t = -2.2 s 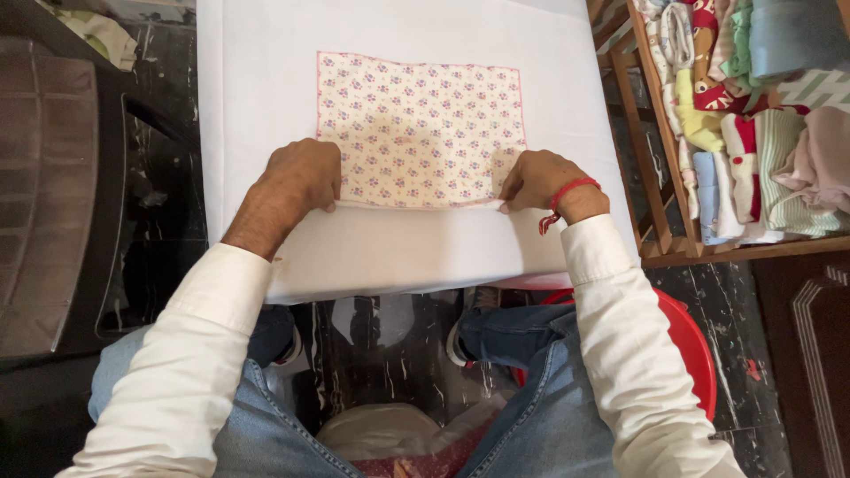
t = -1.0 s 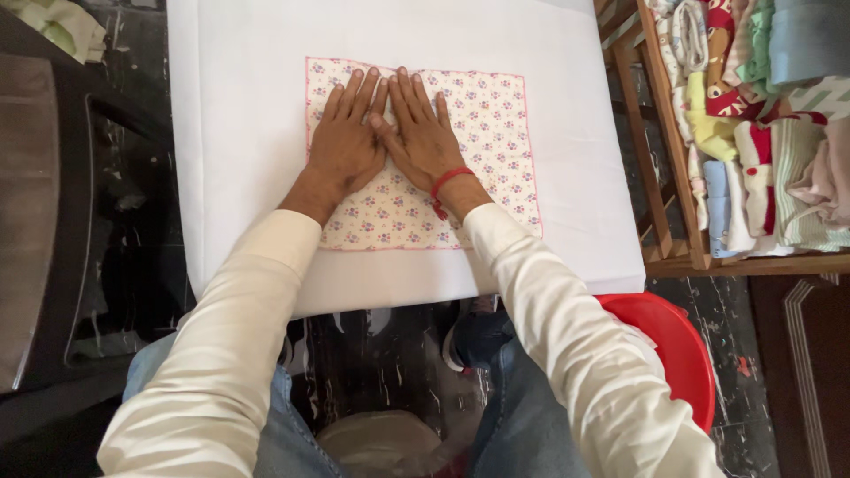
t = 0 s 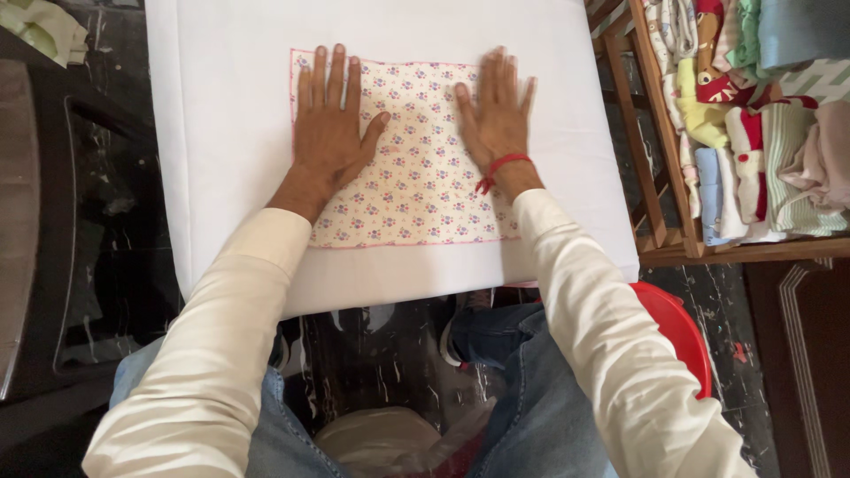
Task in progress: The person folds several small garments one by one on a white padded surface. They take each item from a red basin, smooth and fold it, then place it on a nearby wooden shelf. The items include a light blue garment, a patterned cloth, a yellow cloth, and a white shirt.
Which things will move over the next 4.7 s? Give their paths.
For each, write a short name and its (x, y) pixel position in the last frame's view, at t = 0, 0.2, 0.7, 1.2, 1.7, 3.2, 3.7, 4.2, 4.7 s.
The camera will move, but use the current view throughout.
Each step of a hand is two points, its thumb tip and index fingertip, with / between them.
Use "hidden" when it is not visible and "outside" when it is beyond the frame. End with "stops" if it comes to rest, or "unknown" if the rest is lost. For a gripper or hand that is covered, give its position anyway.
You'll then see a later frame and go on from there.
left hand: (387, 114)/(353, 59) (390, 114)/(372, 65) (351, 94)/(329, 50) (394, 108)/(393, 67) (359, 98)/(346, 51) (369, 167)/(350, 110) (365, 197)/(348, 142) (341, 208)/(293, 152) (315, 228)/(294, 226)
right hand: (456, 90)/(486, 54) (397, 109)/(415, 63) (446, 95)/(473, 61) (394, 107)/(408, 62) (453, 93)/(479, 58) (434, 160)/(461, 110) (454, 191)/(484, 150) (509, 197)/(560, 175) (507, 223)/(529, 219)

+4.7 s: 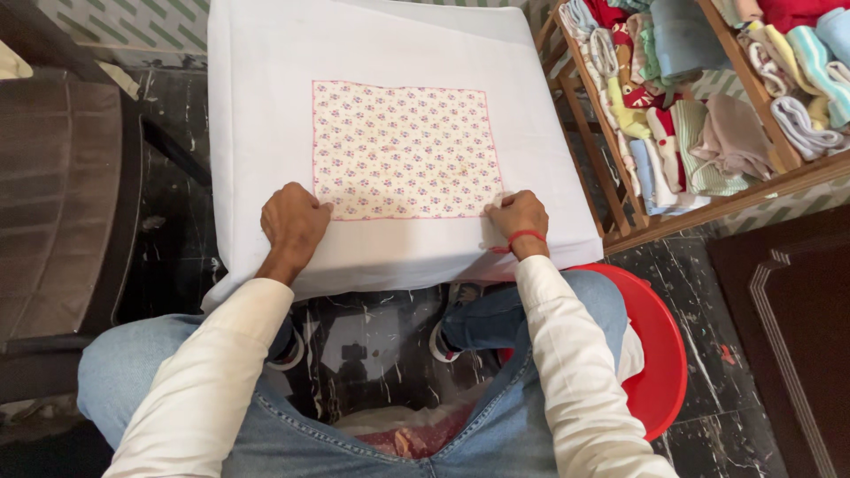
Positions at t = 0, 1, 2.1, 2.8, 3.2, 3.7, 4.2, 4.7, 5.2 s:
floral patterned cloth with pink trim: (404, 151) (391, 143) (394, 136) (393, 139) (392, 140) (392, 140) (391, 138) (400, 137) (415, 130)
left hand: (331, 209)/(315, 208) (383, 198)/(383, 184) (386, 178)/(390, 170) (389, 179)/(396, 166) (389, 180)/(397, 169) (389, 178)/(395, 168) (389, 175)/(392, 167) (373, 130)/(371, 129) (363, 75)/(353, 74)
right hand: (487, 208)/(506, 205) (402, 196)/(403, 186) (399, 184)/(401, 175) (400, 184)/(398, 174) (401, 186)/(399, 175) (401, 184)/(399, 175) (398, 187)/(398, 170) (440, 176)/(446, 159) (501, 105)/(501, 99)

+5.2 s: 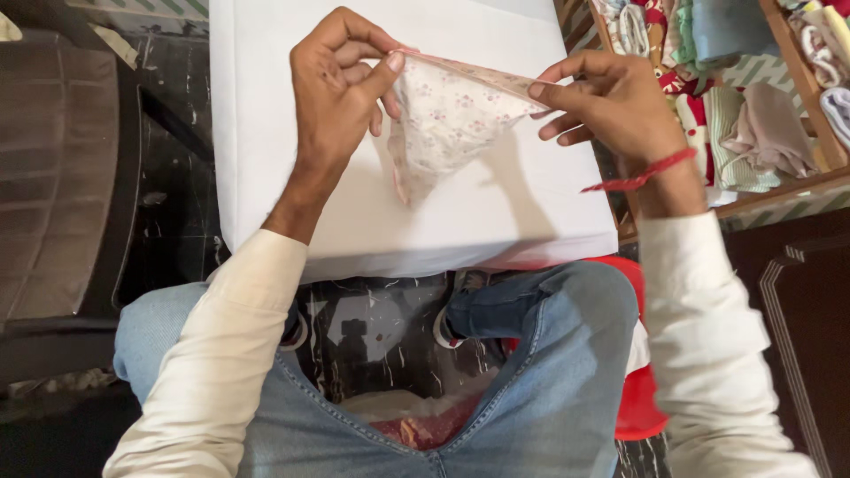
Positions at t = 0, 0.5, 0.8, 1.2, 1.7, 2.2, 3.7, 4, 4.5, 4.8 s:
floral patterned cloth with pink trim: (448, 117) (476, 108) (453, 104) (447, 111) (423, 82) (452, 15) (418, 153) stops
left hand: (396, 55)/(386, 54) (404, 57)/(394, 54) (397, 51)/(389, 43) (384, 39)/(376, 35) outside (393, 9)/(386, 7) (426, 187)/(403, 137) (423, 188)/(390, 142) (424, 192)/(382, 144) (425, 190)/(383, 143)
right hand: (540, 92)/(539, 85) (564, 57)/(554, 45) (570, 64)/(557, 55) (563, 71)/(551, 56) (524, 14)/(521, 22) (519, 47)/(524, 40) (425, 161)/(427, 120) (418, 163)/(421, 121) (416, 167)/(415, 124) (415, 168)/(414, 126)

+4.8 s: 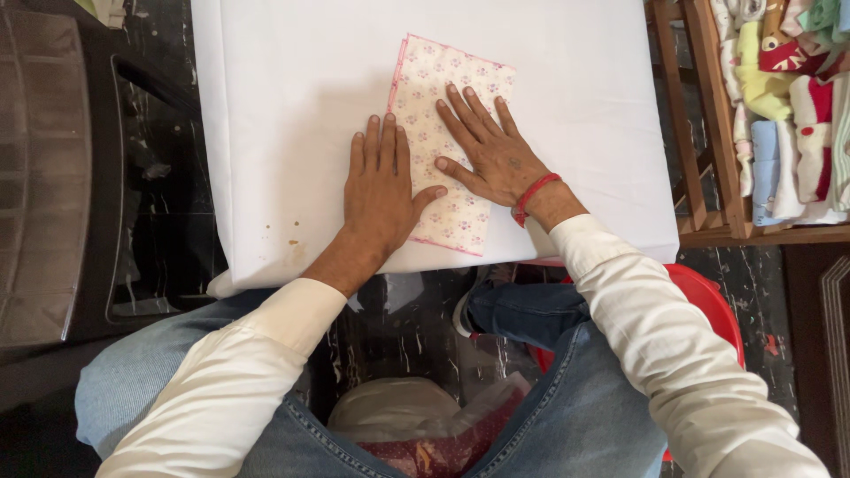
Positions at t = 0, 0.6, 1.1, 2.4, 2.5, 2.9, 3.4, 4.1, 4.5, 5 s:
left hand: (445, 189)/(396, 126) (446, 184)/(398, 120) (441, 185)/(395, 118) (449, 193)/(407, 130) (451, 192)/(408, 125) (451, 193)/(409, 126) (418, 179)/(407, 126) (411, 171)/(406, 123) (407, 168)/(402, 122) (403, 214)/(393, 194)
right hand: (436, 164)/(438, 105) (436, 165)/(436, 106) (457, 132)/(480, 77) (403, 117)/(414, 66) (419, 106)/(435, 58) (489, 81)/(523, 43) (413, 164)/(428, 111) (412, 202)/(440, 147) (444, 209)/(479, 159) (471, 258)/(486, 223)

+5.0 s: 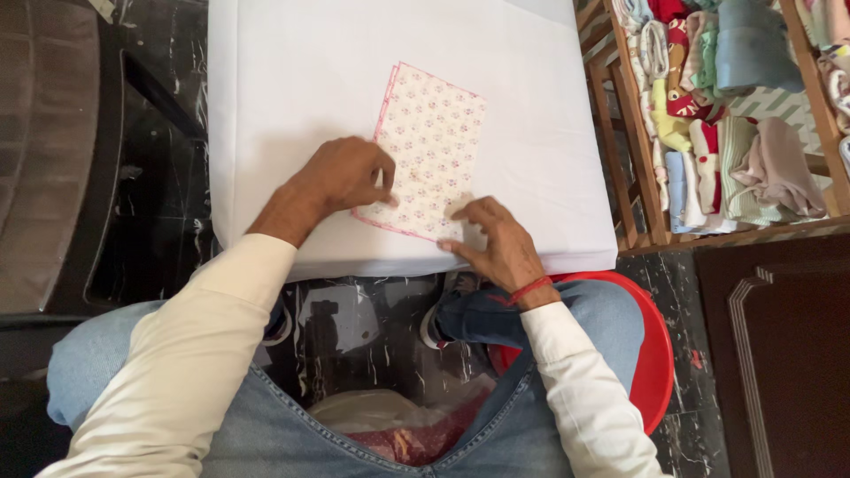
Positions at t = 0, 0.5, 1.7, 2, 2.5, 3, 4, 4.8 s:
left hand: (388, 209)/(379, 192) (351, 218)/(358, 207) (399, 110)/(404, 105) (403, 110)/(404, 107) (414, 141)/(416, 101) (411, 164)/(405, 119) (412, 146)/(402, 104) (463, 223)/(460, 201)
right hand: (447, 247)/(459, 218) (458, 248)/(460, 235) (485, 150)/(488, 150) (481, 142)/(485, 144) (436, 144)/(450, 102) (415, 164)/(444, 124) (414, 173)/(442, 130) (471, 149)/(493, 141)

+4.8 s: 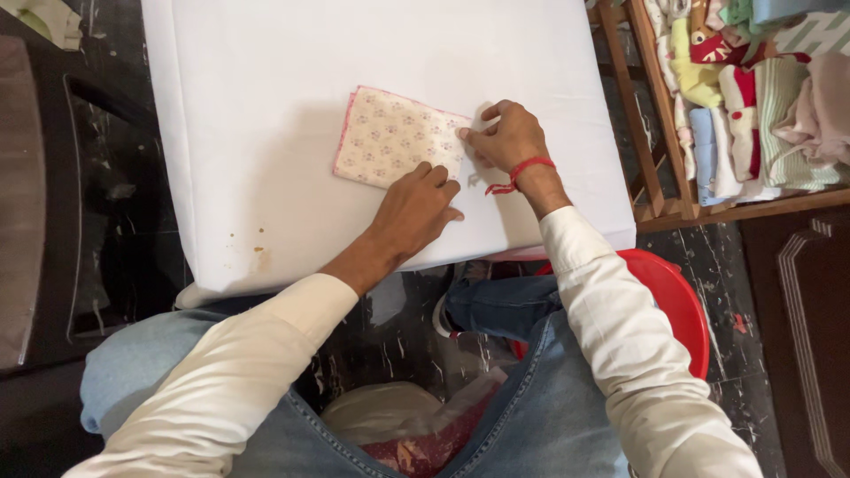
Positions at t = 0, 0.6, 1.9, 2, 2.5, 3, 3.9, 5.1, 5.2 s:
floral patterned cloth with pink trim: (402, 139) (399, 135) (382, 140) (380, 140) (380, 138) (380, 138) (380, 138) (383, 129) (383, 126)
left hand: (458, 220)/(453, 196) (441, 179)/(454, 163) (367, 171)/(364, 158) (368, 173)/(364, 159) (363, 165)/(362, 150) (353, 165)/(351, 145) (351, 159)/(341, 154) (355, 149)/(339, 126) (361, 139)/(347, 121)
right hand: (461, 135)/(487, 121) (460, 112)/(483, 119) (375, 116)/(388, 80) (379, 120)/(385, 87) (373, 142)/(365, 104) (375, 132)/(382, 84) (379, 176)/(400, 106) (364, 195)/(367, 146) (364, 189)/(369, 140)

